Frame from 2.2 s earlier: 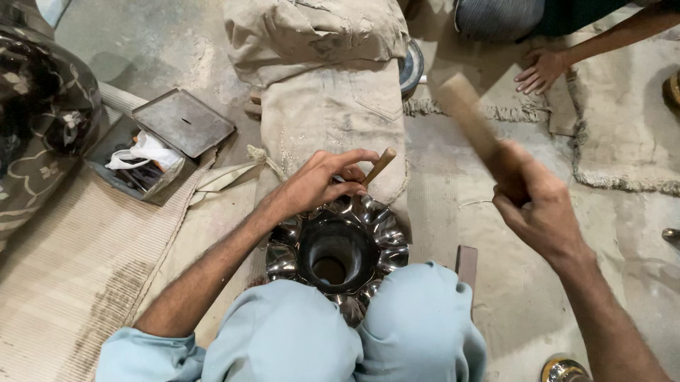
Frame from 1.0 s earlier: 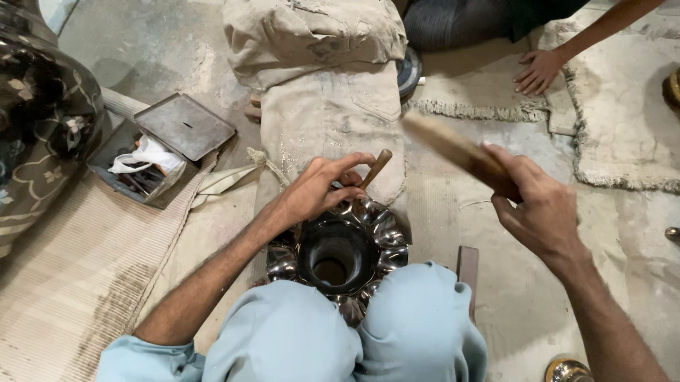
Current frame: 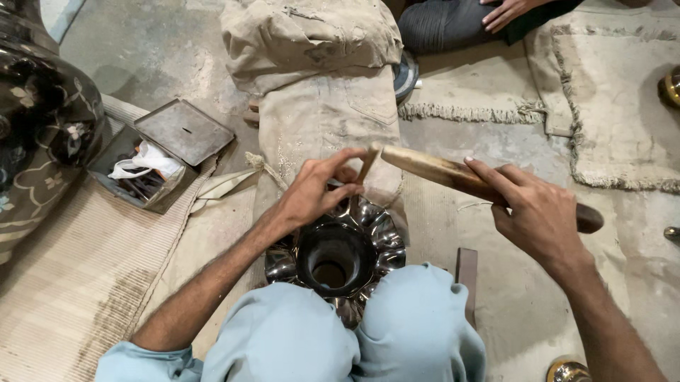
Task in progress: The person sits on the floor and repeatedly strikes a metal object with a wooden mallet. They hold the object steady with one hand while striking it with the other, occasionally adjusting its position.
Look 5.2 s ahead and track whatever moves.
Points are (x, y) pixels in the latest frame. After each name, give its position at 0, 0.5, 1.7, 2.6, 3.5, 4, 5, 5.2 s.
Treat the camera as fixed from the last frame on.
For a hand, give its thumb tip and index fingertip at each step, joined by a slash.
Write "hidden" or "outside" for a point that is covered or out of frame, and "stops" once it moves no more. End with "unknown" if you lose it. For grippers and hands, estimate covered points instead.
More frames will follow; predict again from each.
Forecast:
wooden mallet stick: (487, 188) (474, 190) (488, 145) (486, 154) (490, 152) (500, 143) (486, 160) (485, 171)
right hand: (496, 202)/(474, 161) (477, 209)/(459, 166) (501, 183)/(493, 130) (503, 186)/(493, 132) (500, 190)/(494, 139) (497, 184)/(505, 134) (494, 193)/(487, 147) (495, 192)/(485, 148)

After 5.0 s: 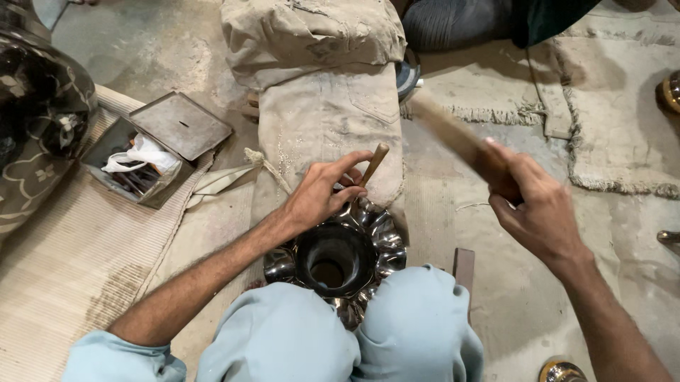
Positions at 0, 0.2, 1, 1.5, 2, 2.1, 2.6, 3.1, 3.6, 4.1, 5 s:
wooden mallet stick: (486, 161) (485, 171) (488, 163) (485, 167) (449, 229) (425, 247) hidden hidden hidden hidden (489, 200)
small brass-coloured chisel: (372, 167) (370, 168) (371, 170) (372, 173) (263, 148) (233, 171) (263, 220) (272, 266) (217, 177) (334, 140) (362, 141)
left hand: (363, 191)/(374, 154) (363, 194)/(371, 156) (364, 195)/(373, 156) (364, 200)/(373, 157) (274, 178)/(263, 151) (247, 190)/(247, 183) (261, 225)/(267, 242) (263, 281)/(269, 283) (222, 194)/(236, 195) (346, 162)/(340, 130) (356, 172)/(361, 134)
right hand: (492, 194)/(487, 147) (493, 193)/(484, 149) (493, 197)/(489, 148) (492, 198)/(482, 150) (440, 253)/(450, 232) (419, 277)/(427, 257) (394, 298)/(399, 286) (410, 263)/(405, 260) (418, 253)/(401, 257) (400, 290)/(404, 285) (471, 220)/(484, 193)

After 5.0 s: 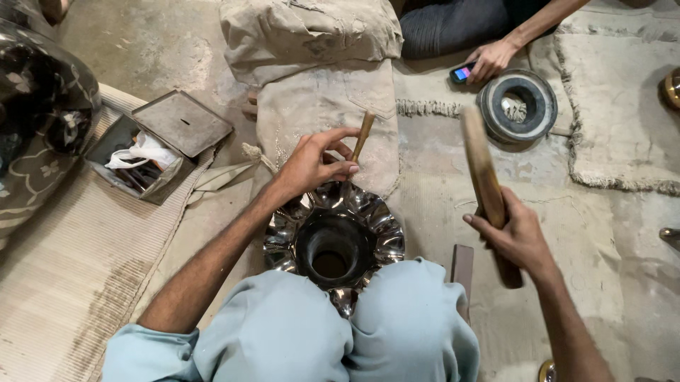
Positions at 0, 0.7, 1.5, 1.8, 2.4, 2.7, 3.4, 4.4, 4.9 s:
wooden mallet stick: (490, 197) (482, 138) (475, 137) (479, 156) (478, 150) (478, 170) (475, 204) (469, 154) (477, 151)
small brass-coloured chisel: (361, 139) (362, 144) (361, 149) (361, 152) (362, 155) (364, 166) (377, 187) (357, 140) (364, 150)
left hand: (355, 169)/(361, 132) (358, 171)/(363, 137) (355, 176)/(359, 141) (358, 176)/(362, 145) (355, 181)/(361, 149) (354, 186)/(364, 156) (352, 202)/(378, 177) (352, 171)/(356, 130) (355, 177)/(364, 136)
right hand: (471, 218)/(484, 190) (489, 167)/(476, 115) (490, 169)/(475, 113) (493, 178)/(470, 127) (483, 182)/(472, 126) (486, 193)/(470, 139) (482, 214)/(474, 178) (475, 183)/(472, 135) (486, 181)/(473, 128)

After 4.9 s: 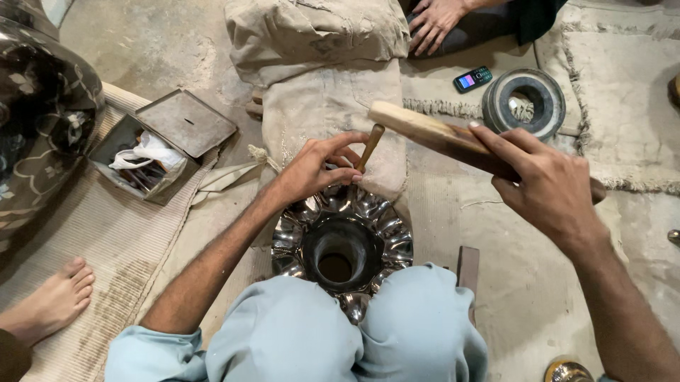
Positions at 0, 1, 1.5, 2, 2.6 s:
right hand: (492, 181)/(479, 128) (504, 177)/(498, 127) (497, 178)/(492, 123) stops

